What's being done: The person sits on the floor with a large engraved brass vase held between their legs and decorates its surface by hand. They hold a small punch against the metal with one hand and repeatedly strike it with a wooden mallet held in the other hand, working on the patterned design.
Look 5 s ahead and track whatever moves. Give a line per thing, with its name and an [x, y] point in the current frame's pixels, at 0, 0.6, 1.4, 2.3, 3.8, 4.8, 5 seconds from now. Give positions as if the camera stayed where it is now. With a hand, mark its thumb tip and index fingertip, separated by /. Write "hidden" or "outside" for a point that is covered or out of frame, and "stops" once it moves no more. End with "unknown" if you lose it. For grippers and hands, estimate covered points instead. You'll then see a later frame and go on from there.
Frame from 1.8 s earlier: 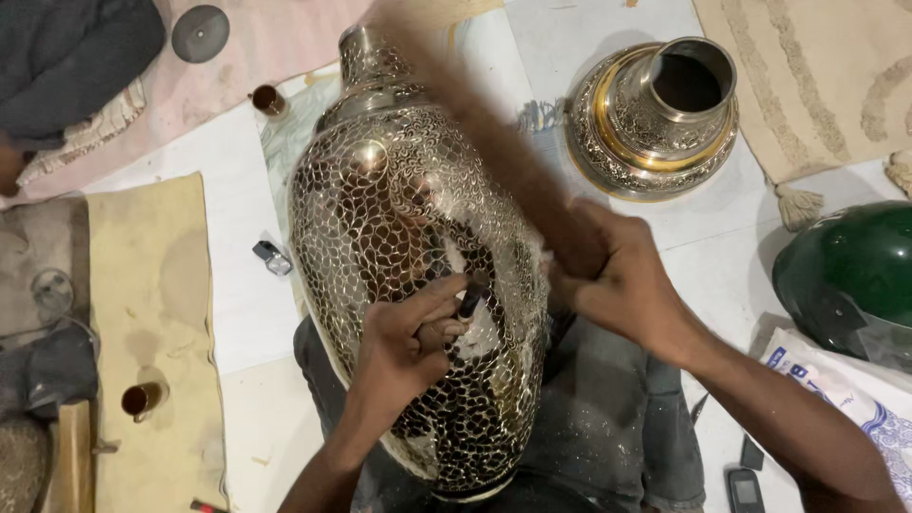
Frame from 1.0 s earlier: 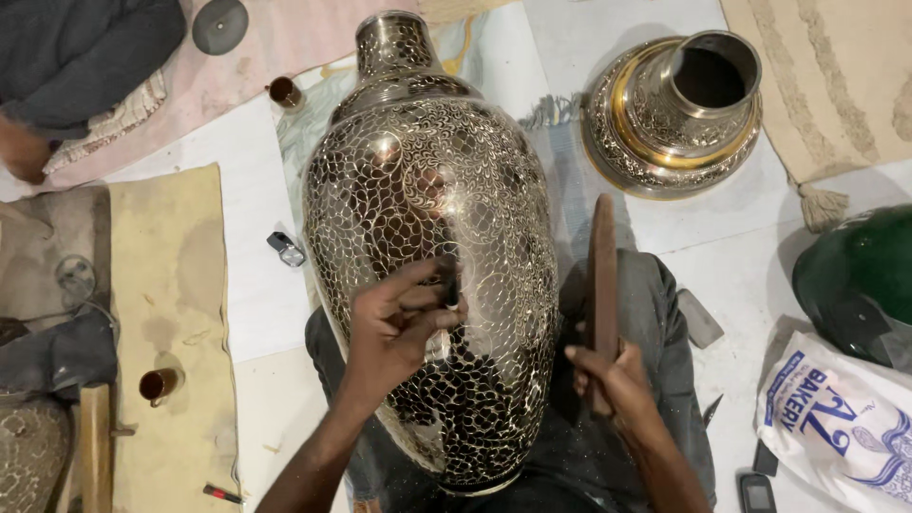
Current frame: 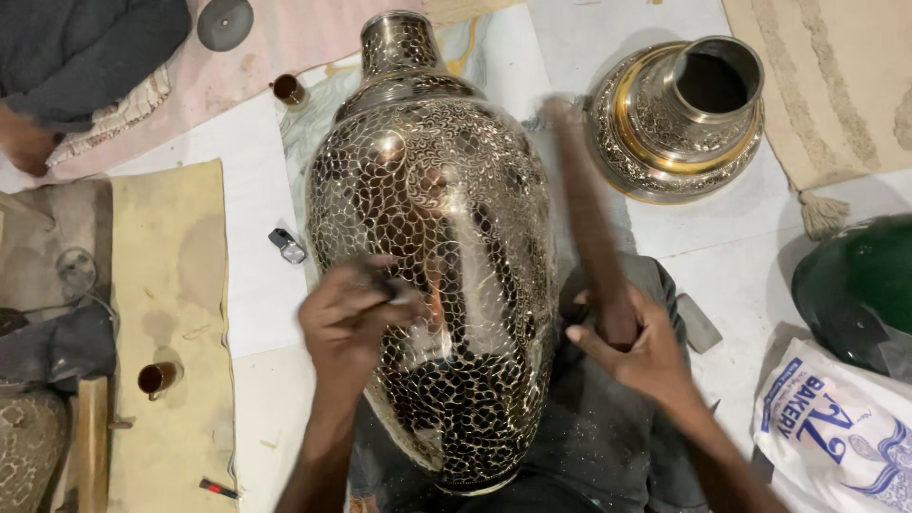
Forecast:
wooden mallet stick: [590, 228] [637, 309] [485, 274] [363, 333] [209, 316] [350, 317] [342, 304]
small dark metal punch: [385, 282] [293, 407] [408, 317] hidden [430, 336] stops
left hand: [396, 293]/[398, 263] [317, 391]/[288, 391] [435, 326]/[411, 300] [428, 335]/[397, 316] [433, 338]/[394, 317] [437, 333]/[408, 306] [439, 333]/[420, 314]
right hand: [567, 329]/[580, 292] [599, 380]/[617, 371] [578, 376]/[565, 318] [495, 330]/[473, 301] [363, 363]/[362, 296] [483, 315]/[465, 282] [494, 311]/[468, 274]

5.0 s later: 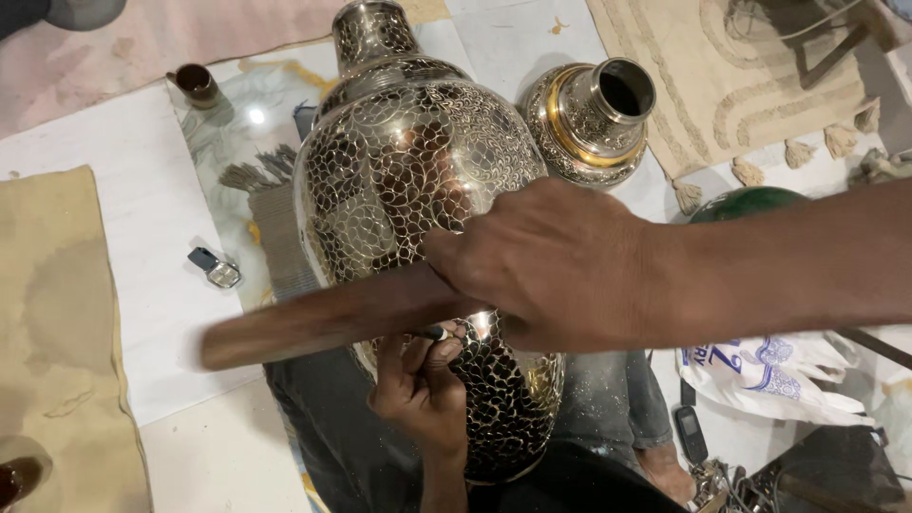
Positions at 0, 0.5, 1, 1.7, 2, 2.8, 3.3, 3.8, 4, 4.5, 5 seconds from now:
wooden mallet stick: [356, 311] [392, 301] [304, 278] [397, 299] [370, 283] [366, 265] [394, 247] [404, 246] [428, 221] [416, 271] [318, 254]
small dark metal punch: [432, 332] [437, 332] [437, 325] [451, 328] [448, 320] [451, 318] [454, 313] [432, 310] [437, 326] [439, 327] [427, 328]
left hand: [440, 333]/[423, 315] [441, 334]/[436, 314] [442, 338]/[426, 307] [446, 337]/[439, 303] [447, 334]/[439, 302] [443, 325]/[444, 292] [452, 323]/[452, 299] [441, 330]/[423, 288] [453, 336]/[424, 301] [441, 330]/[422, 305] [431, 338]/[419, 310]
right hand: [532, 287]/[494, 258] [549, 285]/[507, 259] [537, 282]/[493, 259] [590, 271]/[554, 253] [568, 272]/[531, 261] [580, 280]/[536, 258] [583, 276]/[539, 246] [576, 275]/[531, 254] [548, 310]/[521, 262] [571, 287]/[528, 247] [546, 288]/[506, 256]

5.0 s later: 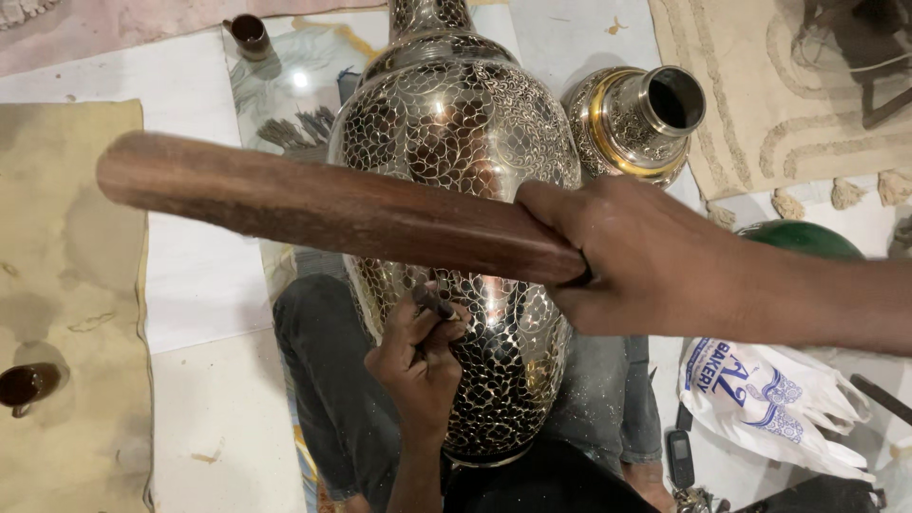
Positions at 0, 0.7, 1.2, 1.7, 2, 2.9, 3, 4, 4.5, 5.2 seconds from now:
wooden mallet stick: [342, 211] [419, 279] [337, 233] [360, 215] [413, 271] [410, 264] [409, 258] [444, 278] [432, 256] [455, 282]
small dark metal punch: [435, 304] [444, 314] [439, 307] [440, 305] [445, 313] [448, 311] [446, 309] [455, 311] stops
left hand: [437, 314]/[430, 285] [431, 315]/[444, 305] [433, 318]/[432, 281] [441, 311]/[441, 287] [437, 311]/[441, 299] [435, 309]/[450, 303] [434, 311]/[438, 286] [430, 311]/[457, 299] [431, 318]/[456, 291] [429, 310]/[461, 306]
right hand: [558, 279]/[524, 243] [595, 292]/[554, 265] [575, 296]/[539, 262] [565, 293]/[526, 259] [606, 296]/[568, 271] [609, 309]/[575, 268] [600, 314]/[565, 278] [622, 322]/[587, 275] [608, 320]/[587, 273] [614, 323]/[595, 283]

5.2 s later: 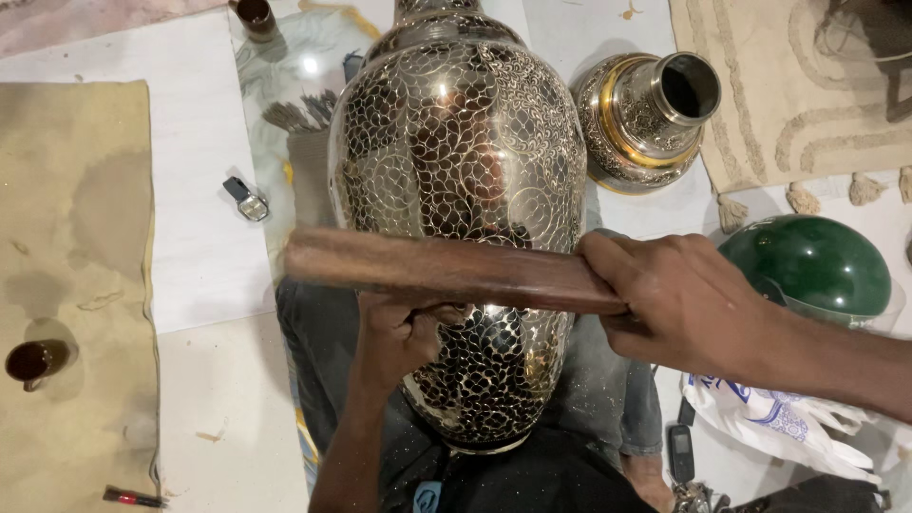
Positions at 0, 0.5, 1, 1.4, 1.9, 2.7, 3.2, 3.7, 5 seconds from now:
wooden mallet stick: [456, 269] [457, 261] [453, 266] [438, 240] [442, 255] [465, 231] [462, 186] [482, 164] [502, 224]
small dark metal punch: [459, 299] [458, 299] [456, 295] [455, 293] [454, 298] [454, 282] [457, 277] [467, 270] [483, 272]
left hand: [430, 297]/[463, 294] [434, 292]/[459, 282] [425, 297]/[458, 289] [422, 297]/[453, 284] [422, 292]/[452, 288] [421, 287]/[449, 270] [424, 287]/[453, 261] [419, 296]/[461, 255] [435, 288]/[483, 257]
right hand: [616, 315]/[598, 273] [614, 321]/[594, 277] [612, 316]/[594, 286] [609, 307]/[581, 264] [597, 312]/[584, 264] [603, 308]/[591, 275] [596, 298]/[598, 264] [590, 282]/[600, 253] [615, 311]/[610, 275]

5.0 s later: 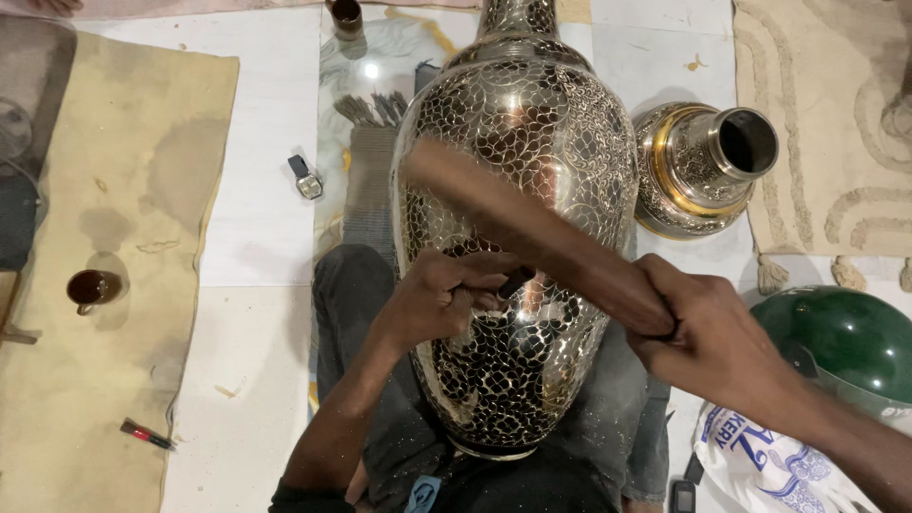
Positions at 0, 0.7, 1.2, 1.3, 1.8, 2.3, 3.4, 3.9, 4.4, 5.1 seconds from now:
wooden mallet stick: [542, 238] [541, 243] [564, 220] [544, 243] [546, 248] [547, 241] [615, 253] [597, 266] [681, 243] [604, 275]
small dark metal punch: [514, 282] [516, 286] [521, 283] [518, 288] [521, 286] [525, 284] [530, 287] [538, 288] [546, 289] [549, 298]
left hand: [464, 289]/[517, 267] [459, 294]/[519, 257] [461, 294]/[526, 260] [461, 295]/[527, 259] [472, 280]/[528, 272] [477, 279]/[527, 268] [475, 281]/[539, 267] [485, 302]/[544, 260] [489, 311]/[551, 270] [505, 322]/[559, 280]
right hand: [640, 342]/[640, 305] [637, 342]/[636, 294] [633, 322]/[648, 289] [638, 345]/[636, 300] [635, 343]/[636, 307] [634, 343]/[640, 309] [599, 356]/[615, 334] [655, 350]/[661, 328] [642, 344]/[659, 341] [651, 371]/[659, 343]

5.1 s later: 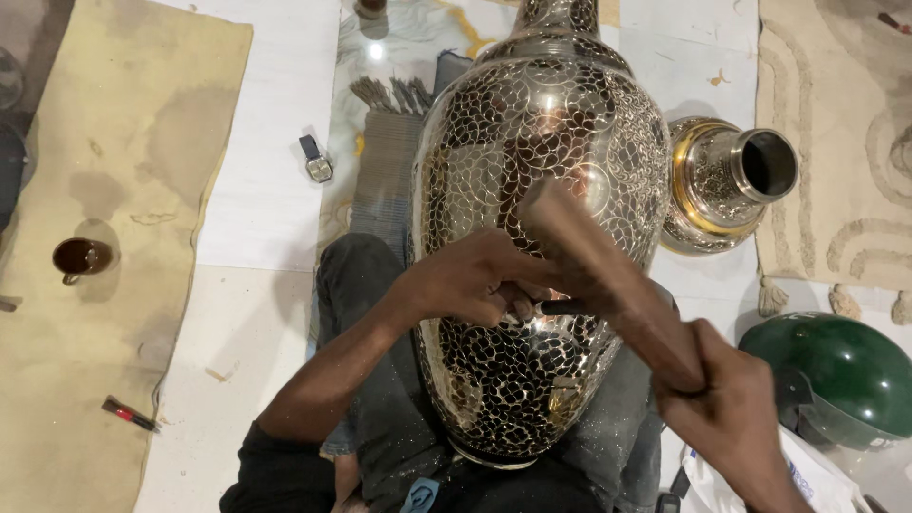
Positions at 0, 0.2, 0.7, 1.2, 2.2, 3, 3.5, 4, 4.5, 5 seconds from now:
wooden mallet stick: [614, 285] [685, 308] [646, 298] [620, 298] [801, 306] [623, 284] [615, 287] [622, 288] [630, 283] [718, 299]
left hand: [519, 328]/[578, 289] [530, 316]/[582, 293] [508, 319]/[582, 290] [501, 309]/[584, 283] [510, 309]/[585, 291] [515, 304]/[590, 277] [516, 307]/[594, 282] [528, 316]/[586, 282] [524, 296]/[590, 283] [513, 312]/[584, 286]
right hand: [654, 386]/[665, 358] [653, 370]/[670, 357] [643, 383]/[660, 365] [651, 385]/[665, 365] [650, 355]/[663, 353] [643, 378]/[653, 359] [638, 378]/[651, 361] [648, 383]/[664, 364] [640, 380]/[657, 367] [646, 376]/[659, 367]

